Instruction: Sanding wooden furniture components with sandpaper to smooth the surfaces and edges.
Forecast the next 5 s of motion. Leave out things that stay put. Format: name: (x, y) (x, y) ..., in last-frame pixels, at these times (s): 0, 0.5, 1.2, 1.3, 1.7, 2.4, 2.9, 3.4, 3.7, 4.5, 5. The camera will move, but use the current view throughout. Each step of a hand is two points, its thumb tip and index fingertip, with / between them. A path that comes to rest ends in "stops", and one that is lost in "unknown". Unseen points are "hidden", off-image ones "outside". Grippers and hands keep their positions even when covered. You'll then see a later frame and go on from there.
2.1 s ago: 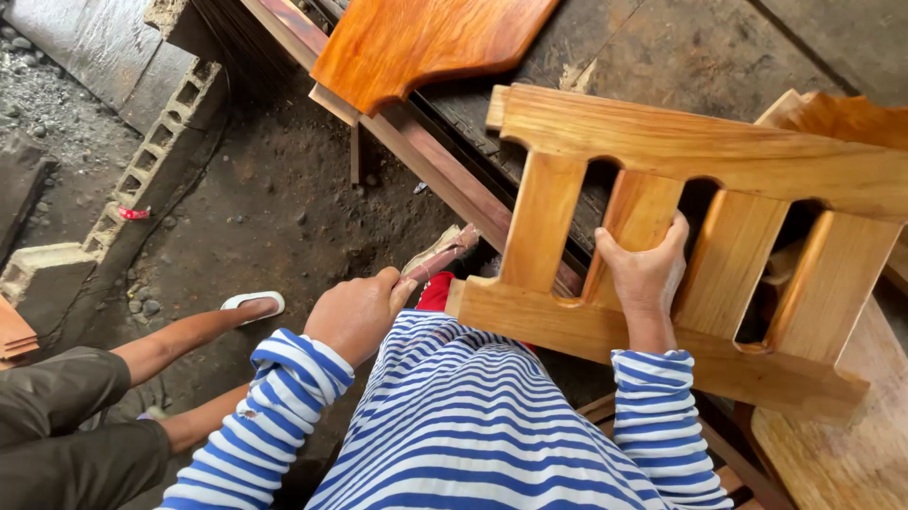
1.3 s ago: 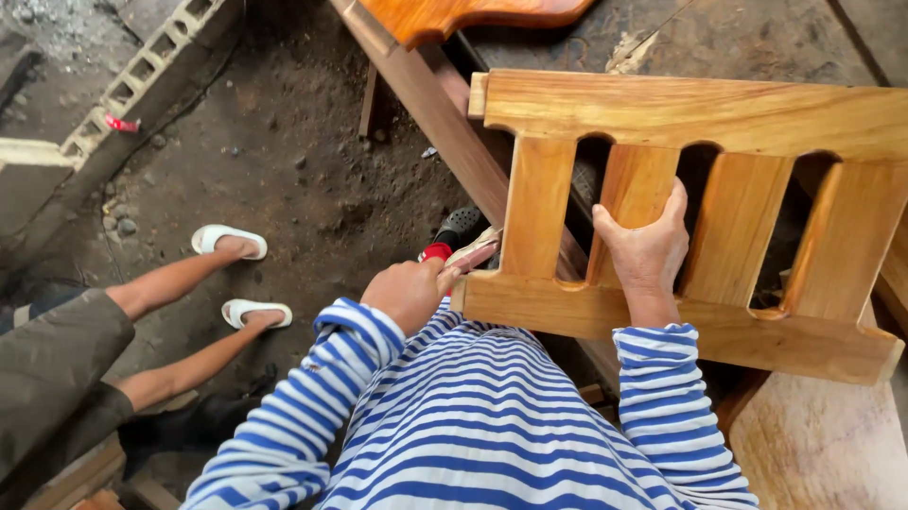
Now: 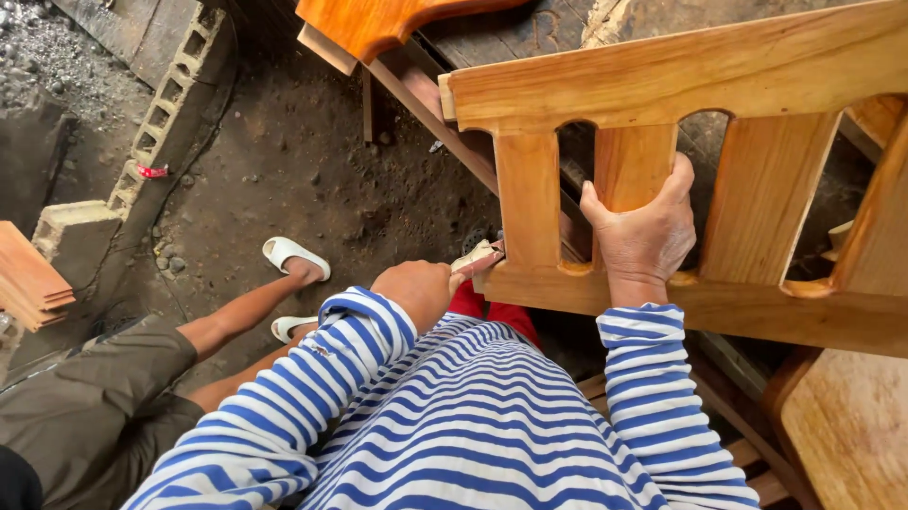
sandpaper-wrapped file: (472, 264) (469, 270) (488, 258) (490, 256) (478, 263) (491, 256) (431, 264) (494, 252) (470, 270) (494, 273) (497, 270)
left hand: (463, 274)/(441, 288) (454, 286)/(433, 305) (492, 261)/(473, 280) (501, 257)/(480, 274) (485, 266)/(466, 288) (503, 251)/(482, 273) (413, 277)/(402, 299) (497, 257)/(479, 267) (465, 278)/(448, 299) (496, 262)/(492, 293) (498, 267)/(498, 297)

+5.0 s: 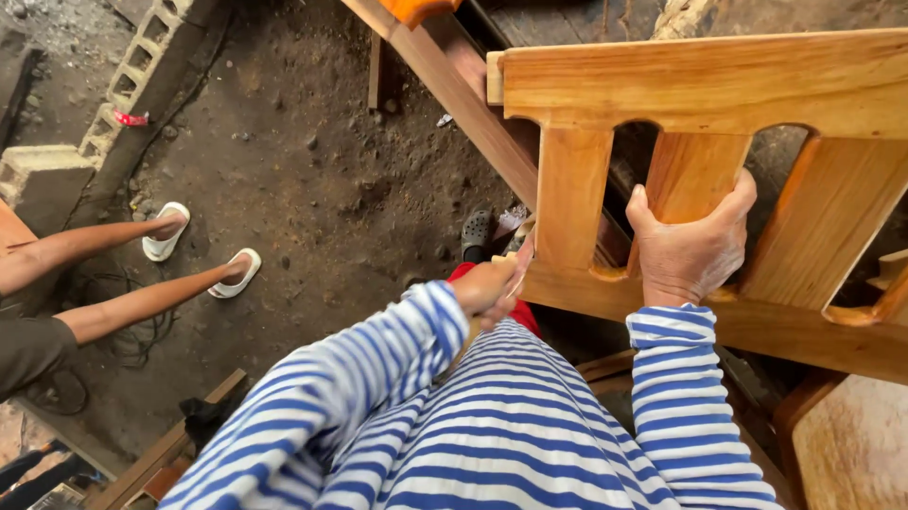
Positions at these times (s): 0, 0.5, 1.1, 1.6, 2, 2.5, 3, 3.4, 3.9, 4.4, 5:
slatted wooden panel: (780, 210) (772, 206) (759, 215) (726, 186) (678, 167) (680, 164) (676, 165) (677, 160) (681, 161) (692, 167) (688, 167)
sandpaper-wrapped file: (518, 265) (478, 237) (422, 218) (423, 240) (418, 255) (420, 273) (425, 268) (458, 272) (499, 297) (481, 295) (486, 244)
left hand: (519, 262)/(516, 293) (461, 242)/(472, 287) (410, 238)/(422, 272) (409, 258)/(421, 292) (406, 269)/(421, 297) (409, 298)/(399, 307) (409, 297)/(401, 272) (442, 294)/(460, 290) (511, 304)/(511, 336) (488, 309)/(499, 318) (503, 265)/(490, 240)
right hand: (640, 191)/(741, 174) (640, 190)/(740, 167) (627, 203)/(720, 177) (595, 199)/(679, 147) (580, 206)/(642, 140) (583, 206)/(640, 145) (579, 201)/(642, 140) (580, 204)/(643, 149) (575, 206)/(636, 149) (582, 205)/(646, 150) (581, 214)/(644, 155)

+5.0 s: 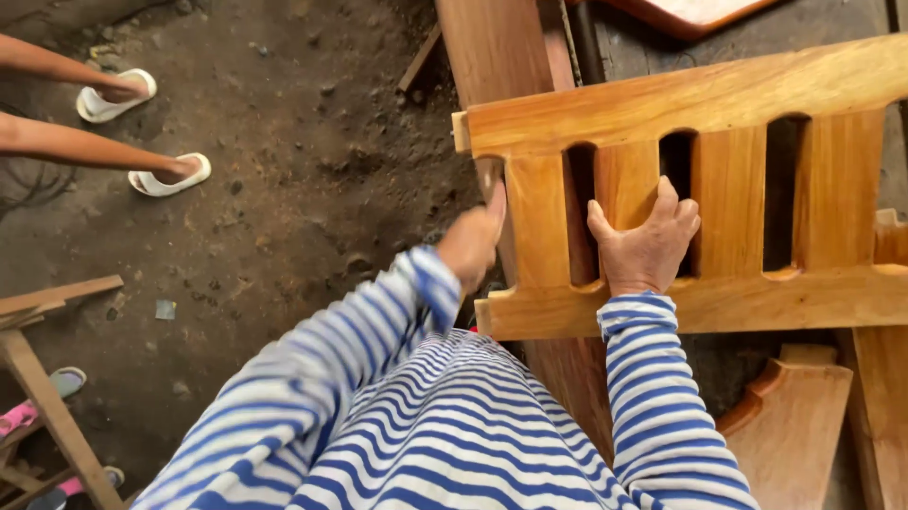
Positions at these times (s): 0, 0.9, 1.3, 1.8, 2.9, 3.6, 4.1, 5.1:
slatted wooden panel: (695, 198) (696, 192) (698, 193) (697, 193) (682, 203) (683, 203) (610, 200) (620, 222)
sandpaper-wrapped file: (495, 210) (496, 292) (496, 255) (460, 239) (432, 136) (405, 143) (362, 92) (402, 92)
left hand: (506, 230)/(495, 212) (493, 317)/(487, 313) (503, 259)/(506, 266) (433, 271)/(439, 237) (472, 163)/(464, 165) (373, 166)/(396, 125) (335, 131)/(341, 94) (393, 122)/(393, 98)
right hand: (593, 211)/(666, 177) (590, 203)/(664, 172) (593, 202)/(667, 172) (592, 199)/(668, 171) (576, 204)/(652, 181) (577, 200)/(659, 175) (504, 218)/(566, 179) (535, 243)/(591, 208)

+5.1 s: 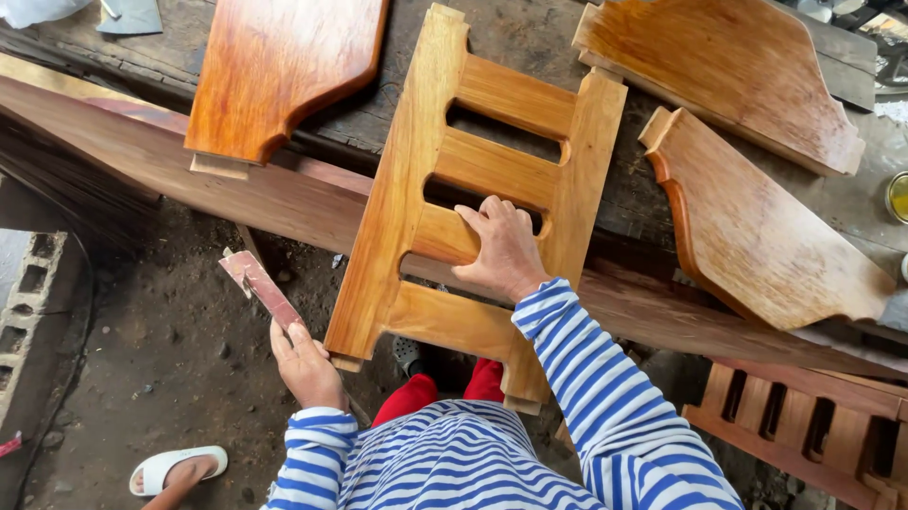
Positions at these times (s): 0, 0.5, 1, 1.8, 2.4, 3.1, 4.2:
slatted wooden panel: (482, 198) (523, 149) stops
sandpaper-wrapped file: (272, 303) (337, 251) (332, 262) (444, 176) (683, 117) (630, 95) (858, 223)
curved golden wooden board: (759, 234) (759, 234) (759, 234) (692, 255) (730, 253) (668, 249) (651, 326)
left hand: (290, 326)/(272, 313) (353, 277)/(341, 263) (344, 281)/(346, 274) (473, 209)/(432, 198) (676, 133)/(665, 156) (632, 114)/(608, 130) (819, 229)/(858, 199)
right hand: (460, 271)/(459, 213) (504, 219)/(511, 168) (767, 215)/(778, 203) (858, 320)/(821, 320) (836, 329)/(837, 337) (839, 327)/(827, 332) (784, 465)/(773, 457)

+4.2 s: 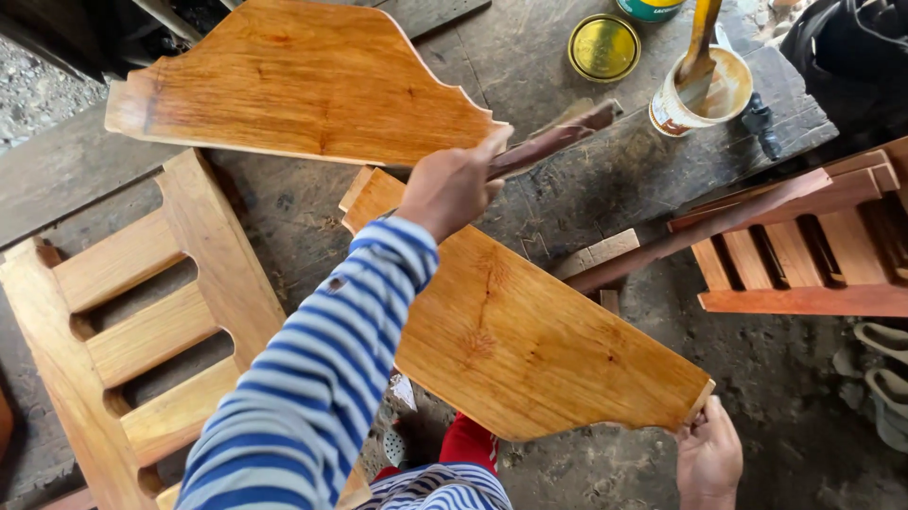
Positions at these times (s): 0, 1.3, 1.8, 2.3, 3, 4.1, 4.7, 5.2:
sandpaper-wrapped file: (528, 150) (516, 135) (512, 164) (504, 184) (484, 233) (319, 186) (231, 335) (188, 293)
curved golden wooden board: (511, 329) (491, 353) (535, 342) (581, 331) (589, 195) (600, 164) stops
curved golden wooden board: (298, 88) (298, 88) (298, 88) (298, 104) (293, 109) (271, 123) (296, 139) (324, 177)
left hand: (498, 186)/(506, 128) (491, 168)/(485, 134) (476, 196)/(478, 161) (467, 213)/(472, 180) (439, 250)/(451, 217) (348, 231)/(348, 223) (273, 338)/(276, 335) (224, 293)/(234, 283)
right hand: (714, 401)/(697, 399) (691, 406)/(663, 415) unknown

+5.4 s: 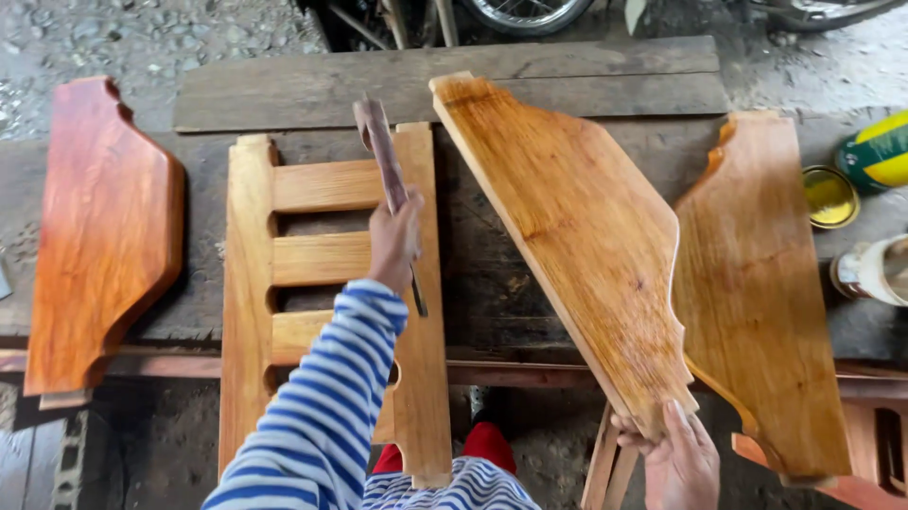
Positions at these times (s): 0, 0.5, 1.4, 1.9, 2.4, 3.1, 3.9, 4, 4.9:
sandpaper-wrapped file: (390, 181) (429, 112) (536, 117) (484, 138) (243, 339) (335, 496) (346, 506) (333, 504) outside
curved golden wooden board: (585, 241) (615, 302) (685, 307) (717, 294) (706, 293) stops
left hand: (419, 194)/(415, 199) (453, 114)/(459, 141) (555, 141)/(548, 147) (481, 137)/(505, 154) (225, 356)/(276, 377) outside outside outside outside
right hand: (669, 407)/(650, 402) outside/(698, 498) outside/(763, 503) (800, 479)/(783, 468) (764, 505)/(698, 500) (410, 410)/(407, 406) (341, 413)/(342, 442) (340, 423)/(328, 436) outside/(332, 493)

